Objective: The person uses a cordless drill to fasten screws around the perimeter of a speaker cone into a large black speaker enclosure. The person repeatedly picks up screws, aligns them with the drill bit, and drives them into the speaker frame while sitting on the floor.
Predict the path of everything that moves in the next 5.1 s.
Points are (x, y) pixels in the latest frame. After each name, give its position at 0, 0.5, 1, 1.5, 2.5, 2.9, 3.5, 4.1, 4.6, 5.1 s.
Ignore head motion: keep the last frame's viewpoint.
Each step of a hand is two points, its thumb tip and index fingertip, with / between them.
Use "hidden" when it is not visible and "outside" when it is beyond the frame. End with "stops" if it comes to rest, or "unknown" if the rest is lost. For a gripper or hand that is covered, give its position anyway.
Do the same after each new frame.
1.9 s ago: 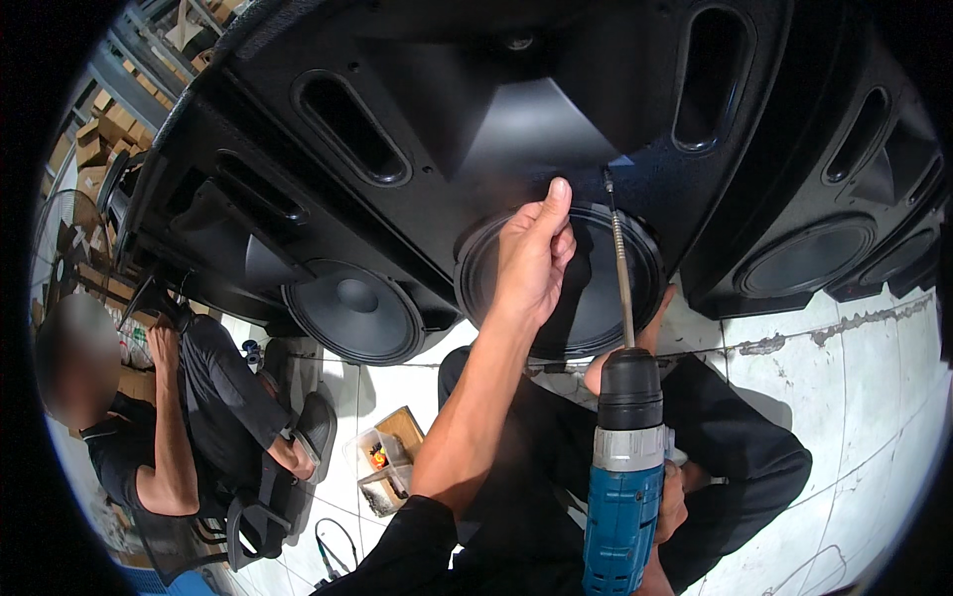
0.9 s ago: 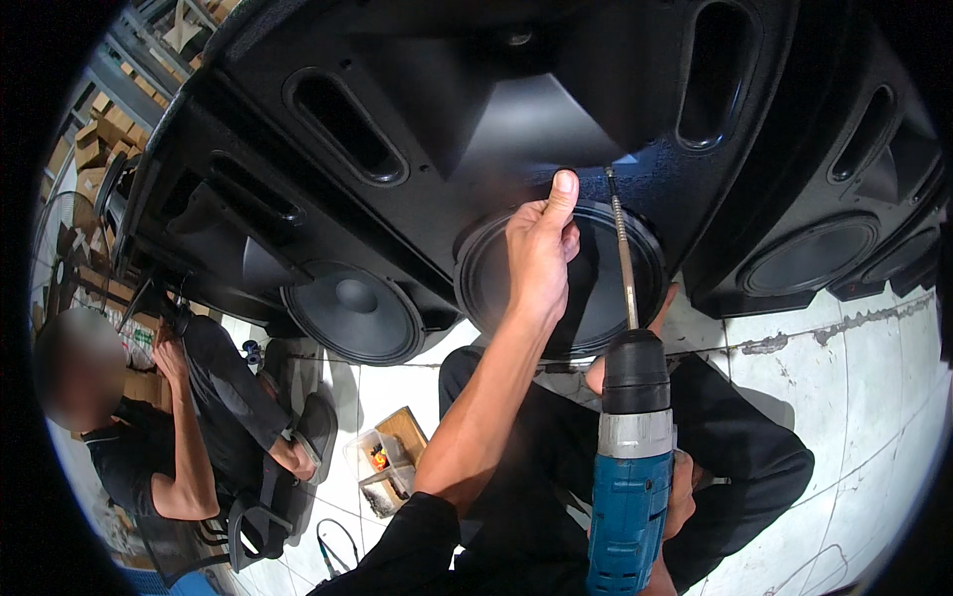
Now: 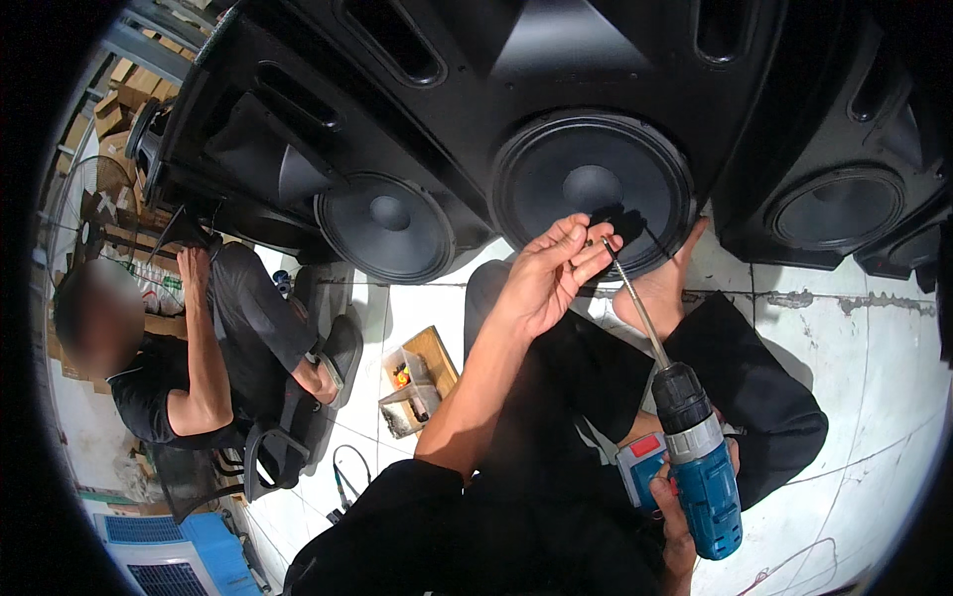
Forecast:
teal cordless drill: (694, 451) (690, 450) (700, 401) (695, 375) (702, 371) (701, 370) (696, 343) (682, 436) (667, 412) (570, 381)
small bunch of black screws: hidden hidden (646, 149) (652, 124) (648, 140) (624, 234) (576, 221) (523, 209) (521, 179) (519, 150)
left hand: (575, 226)/(589, 221) (578, 219)/(592, 219) (653, 92)/(683, 105) (664, 67)/(691, 79) (659, 83)/(685, 94) (640, 210)/(657, 196) (606, 260)/(624, 254) (524, 154)/(559, 154) (509, 140)/(541, 143) (519, 104)/(555, 98)
right hand: (652, 481)/(714, 441) (642, 487)/(703, 440) (660, 423)/(715, 401) (653, 411)/(709, 385) (661, 408)/(737, 382) (675, 400)/(717, 383) (701, 383)/(721, 351) (633, 464)/(717, 427) (612, 437)/(691, 395) (554, 406)/(585, 393)

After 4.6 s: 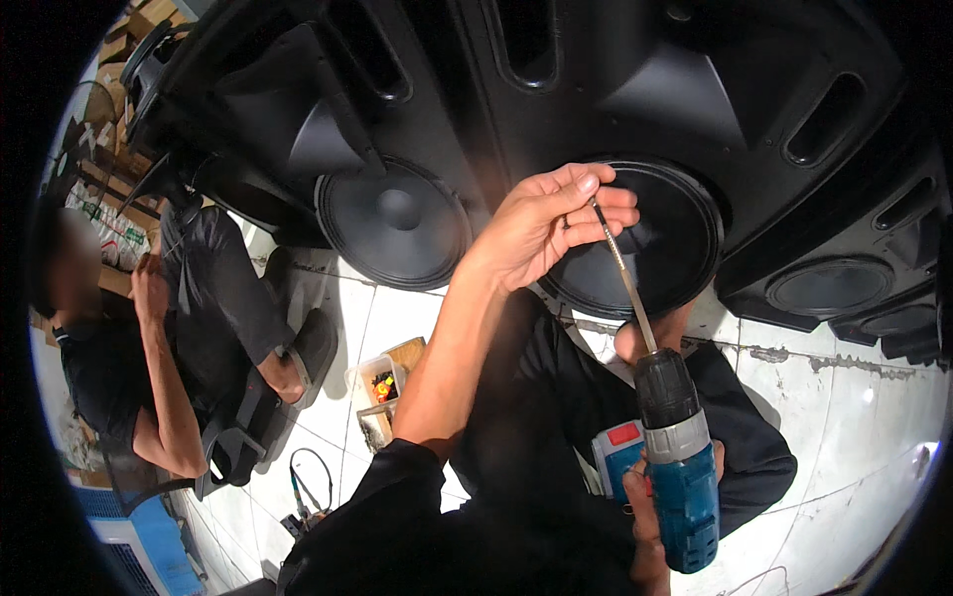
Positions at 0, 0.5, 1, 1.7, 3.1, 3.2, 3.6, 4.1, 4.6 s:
teal cordless drill: (677, 451) (602, 423) (596, 420) (592, 426) (672, 490) (680, 483) (685, 446) (610, 436) (570, 409)
small bunch of black screws: (587, 214) (589, 183) (591, 177) hidden hidden hidden hidden hidden hidden
left hand: (586, 172)/(613, 182) (600, 135)/(638, 141) (603, 129)/(640, 136) (571, 298)/(592, 292) (612, 227)/(622, 194) (630, 231)/(638, 196) (572, 200)/(586, 150) (573, 109)/(610, 128) (568, 97)/(609, 110)
right hand: (626, 474)/(698, 437) (581, 445)/(621, 436) (564, 446)/(619, 428) (579, 446)/(593, 425) (627, 506)/(685, 464) (637, 503)/(696, 461) (636, 475)/(689, 438) (580, 445)/(630, 424) (561, 432)/(591, 423)

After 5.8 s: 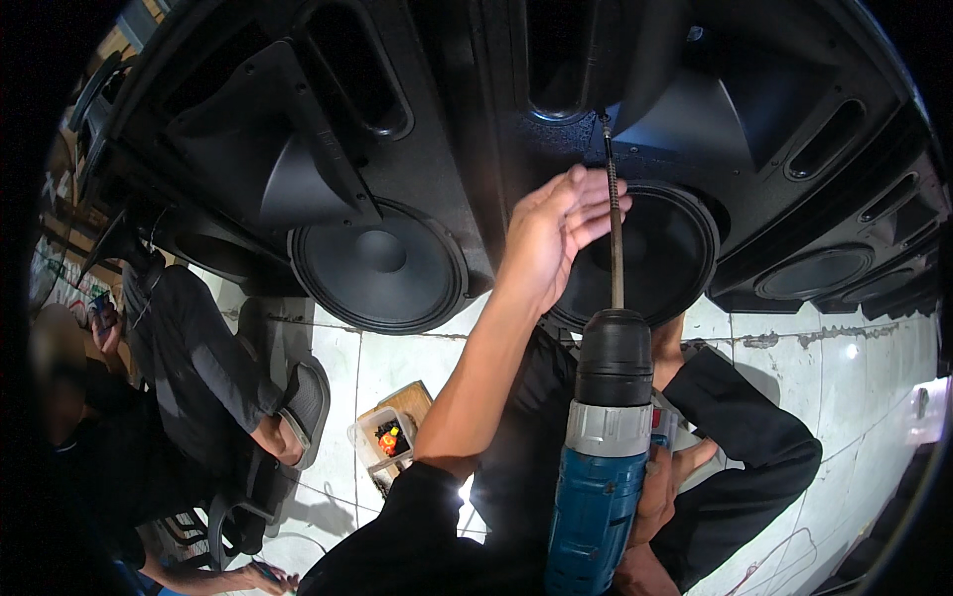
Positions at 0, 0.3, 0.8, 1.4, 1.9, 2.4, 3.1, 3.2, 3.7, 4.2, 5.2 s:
teal cordless drill: (608, 443) (614, 441) (625, 426) (676, 483) (703, 468) (702, 454) (705, 449) (706, 452) (703, 480) (718, 486) (793, 435)
small bunch of black screws: hidden hidden hidden hidden hidden hidden (412, 478) (410, 480) (455, 447) (604, 350) (764, 175)
left hand: (577, 170)/(607, 177) (579, 194)/(602, 194) (601, 204)/(606, 193) (522, 284)/(534, 268) (419, 471)/(413, 463) (439, 455)/(433, 450) (410, 474)/(417, 460) (403, 474)/(413, 461) (454, 417)/(467, 403) (598, 315)/(624, 322) (788, 131)/(799, 163)
right hand: (584, 473)/(634, 457) (593, 471)/(641, 450) (598, 462)/(646, 438) (664, 526)/(676, 514) (694, 482)/(701, 456) (688, 414)/(707, 388) (666, 400)/(693, 367) (668, 412)/(697, 377) (669, 507)/(706, 464) (687, 522)/(729, 465) (736, 468)/(801, 430)

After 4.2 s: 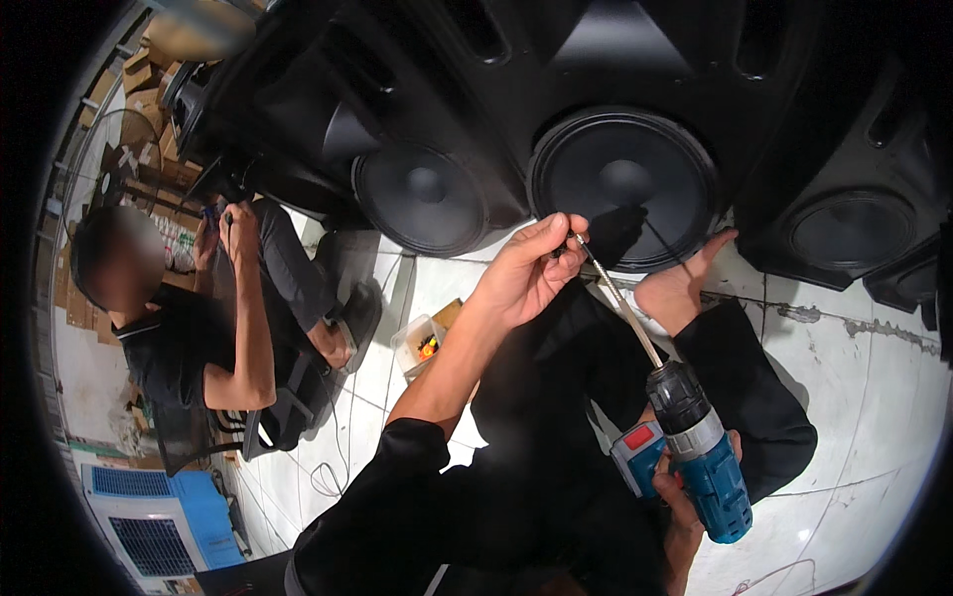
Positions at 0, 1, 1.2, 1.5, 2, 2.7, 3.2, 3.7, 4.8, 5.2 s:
teal cordless drill: (697, 447) (779, 398) (757, 379) (763, 368) (763, 359) (768, 370) (787, 350) (802, 421) (786, 424) (811, 369)
small bunch of black screws: (557, 250) (687, 74) (699, 31) (702, 26) (705, 22) (704, 44) hidden hidden hidden hidden
left hand: (549, 217)/(578, 227) (703, 26)/(736, 59) outside/(749, 6) outside outside outside/(752, 13) (688, 255)/(706, 244) (658, 233)/(665, 240) (672, 22)/(694, 65) outside
right hand: (652, 477)/(716, 428) (704, 419)/(790, 394) (738, 409)/(792, 412) (728, 421)/(790, 399) (728, 446)/(795, 396) (818, 408)/(745, 375) (810, 436)/(783, 376) (746, 440)/(854, 437) (712, 450)/(804, 416) (739, 402)/(855, 425)

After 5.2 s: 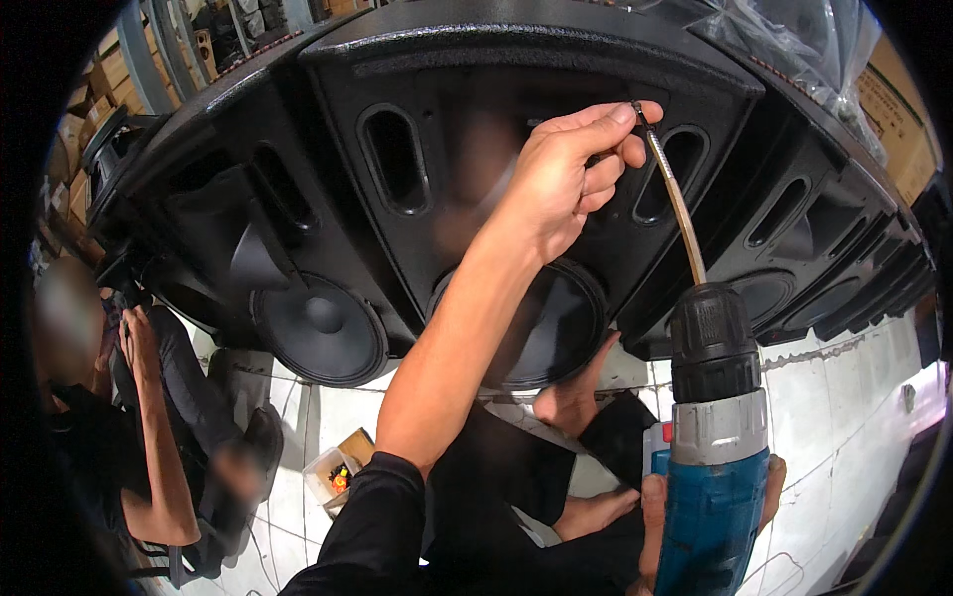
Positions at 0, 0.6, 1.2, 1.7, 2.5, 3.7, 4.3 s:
teal cordless drill: (718, 438) (717, 431) (718, 429) (727, 414) (692, 524) (678, 462) (665, 445)
left hand: (624, 111)/(652, 118) (621, 103)/(648, 112) (588, 361)/(605, 376) (534, 430)/(544, 417) (530, 304)/(554, 291) (480, 150)/(539, 151) (484, 108)/(544, 104)
right hand: (660, 479)/(769, 462) (653, 483)/(781, 440) (656, 481)/(780, 435) (660, 470)/(780, 420) (631, 562)/(729, 496) (598, 499)/(724, 450) (623, 492)/(716, 470)

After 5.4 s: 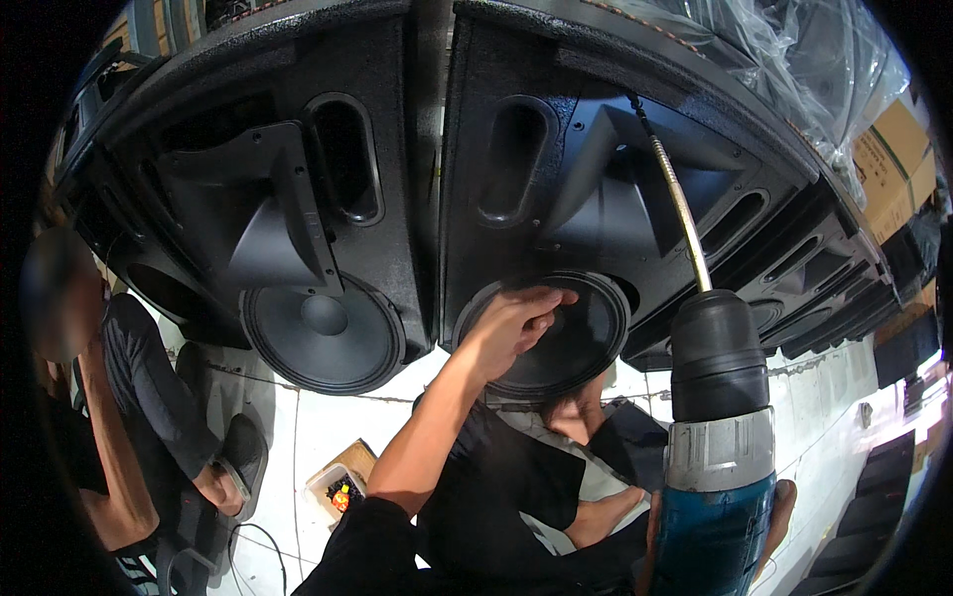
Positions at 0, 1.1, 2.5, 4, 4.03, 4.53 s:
teal cordless drill: (719, 453) (698, 498) (680, 481) (626, 487) (629, 489) (623, 479)
left hand: (556, 296)/(569, 302) (518, 343)/(536, 352) (517, 182)/(578, 202) (564, 147)/(621, 157) (566, 148)/(624, 157) (553, 200)/(600, 200)
right hand: (687, 497)/(771, 465) (659, 533)/(721, 491) (636, 517)/(656, 469) (604, 545)/(663, 499) (602, 549)/(661, 504) (599, 531)/(663, 498)

